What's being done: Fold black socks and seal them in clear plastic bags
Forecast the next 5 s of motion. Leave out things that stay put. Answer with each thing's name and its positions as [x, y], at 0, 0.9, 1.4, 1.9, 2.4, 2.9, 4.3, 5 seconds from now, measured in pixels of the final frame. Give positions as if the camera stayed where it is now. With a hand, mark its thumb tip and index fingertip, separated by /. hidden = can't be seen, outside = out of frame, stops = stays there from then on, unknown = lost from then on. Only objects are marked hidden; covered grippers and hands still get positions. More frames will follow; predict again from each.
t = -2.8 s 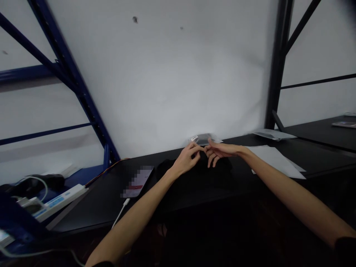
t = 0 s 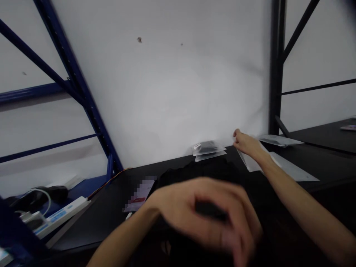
black socks: [214, 168] [214, 168] [214, 168] [214, 168] [217, 160] [204, 157] [216, 146] [208, 154]
clear plastic bag: [252, 157] [203, 155] [192, 151] [197, 155] [201, 155] [193, 174] [195, 166] [193, 158]
left hand: [218, 188]/[223, 185] [195, 155]/[196, 151] [177, 155]/[180, 149] [187, 158]/[187, 153] [196, 164]/[198, 159] [209, 161]/[207, 152] [207, 170]/[203, 160] [191, 154]/[192, 154]
right hand: [236, 143]/[235, 137] [203, 154]/[200, 154] [223, 185]/[207, 172] [225, 175]/[207, 170] [228, 159]/[220, 154] [215, 155]/[207, 148] [217, 140]/[215, 139] [206, 154]/[206, 153]

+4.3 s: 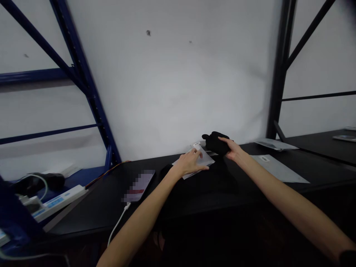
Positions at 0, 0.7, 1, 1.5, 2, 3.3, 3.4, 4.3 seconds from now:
black socks: [216, 143] [209, 150] [210, 152] [208, 155] [213, 154] [213, 157] [213, 157] [205, 154]
clear plastic bag: [195, 161] [193, 153] [193, 151] [188, 152] [190, 151] [194, 156] [195, 157] [200, 155]
left hand: [206, 167]/[202, 157] [191, 150]/[191, 150] [191, 154]/[194, 155] [195, 156]/[196, 160] [202, 154]/[205, 153] [207, 157]/[210, 156] [208, 158]/[212, 157] [198, 149]/[200, 148]
right hand: [217, 139]/[215, 138] [206, 151]/[205, 150] [205, 152]/[206, 153] [205, 154]/[205, 155] [207, 149]/[208, 151] unknown

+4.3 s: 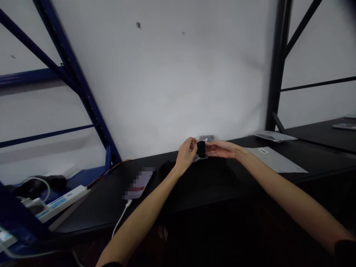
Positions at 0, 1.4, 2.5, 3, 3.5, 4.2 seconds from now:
black socks: [201, 149] [196, 159] hidden [205, 143] [205, 152] [207, 136]
clear plastic bag: [197, 151] [196, 153] [197, 150] [205, 142] [205, 150] [208, 136]
left hand: [196, 145]/[198, 144] [190, 154]/[195, 148] [200, 146]/[201, 146] [198, 143]/[199, 145] [195, 141]/[195, 141] [190, 139]/[189, 132]

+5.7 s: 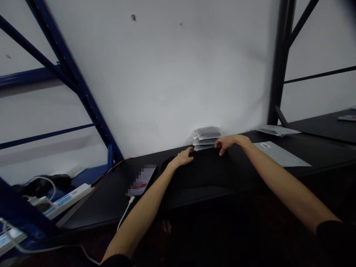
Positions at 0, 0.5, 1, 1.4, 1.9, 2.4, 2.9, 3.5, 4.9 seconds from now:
black socks: [201, 162] [201, 160] [201, 163] [195, 169] [202, 167] [203, 164] [199, 158] [196, 157] [199, 155]
right hand: [221, 157]/[216, 150] [220, 155]/[213, 153] [213, 159]/[217, 161] [205, 191]/[207, 181] [225, 180]/[219, 172] [217, 162]/[215, 159] [223, 151]/[219, 150] [218, 147]/[218, 144] [196, 169]/[193, 170]

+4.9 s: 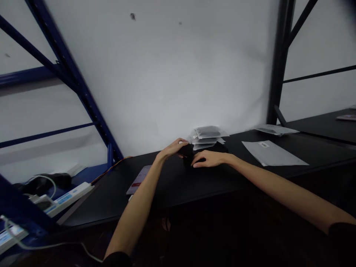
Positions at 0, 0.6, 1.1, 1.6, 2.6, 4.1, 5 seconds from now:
clear plastic bag: [207, 131] [207, 131] [207, 131] [207, 131] [207, 131] [218, 138] [224, 138]
black socks: [197, 154] [203, 156] [203, 159] [197, 155] [197, 154] [209, 155] [211, 164]
left hand: [189, 143]/[187, 143] [199, 146]/[201, 150] [202, 163]/[205, 158] [188, 165]/[191, 150] [187, 147]/[192, 149] [208, 158]/[210, 149] [212, 166]/[220, 157]
right hand: [195, 168]/[191, 169] [199, 146]/[203, 151] [200, 152]/[203, 154] [204, 155]/[205, 157] [205, 156]/[202, 157] [224, 146]/[226, 135] [222, 147]/[215, 131]

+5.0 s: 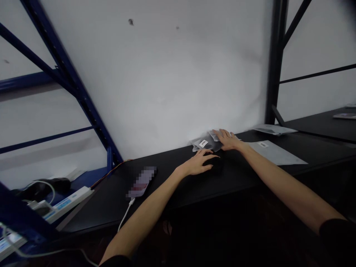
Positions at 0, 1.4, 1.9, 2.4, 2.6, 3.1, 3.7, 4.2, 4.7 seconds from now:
clear plastic bag: [224, 139] [230, 138] [236, 136] stops
clear plastic bag: [276, 154] [276, 154] [271, 147] [267, 142] [237, 133] [208, 143] [210, 143] [203, 138] [198, 136]
left hand: [212, 167]/[220, 158] [216, 168]/[220, 158] [216, 161]/[219, 158] [214, 157]/[220, 156] [207, 147]/[208, 136] [198, 143]/[198, 143] [193, 138]/[193, 139] [192, 138]/[192, 140] [192, 143]/[191, 139]
right hand: [222, 147]/[214, 132] [225, 142]/[226, 132] unknown

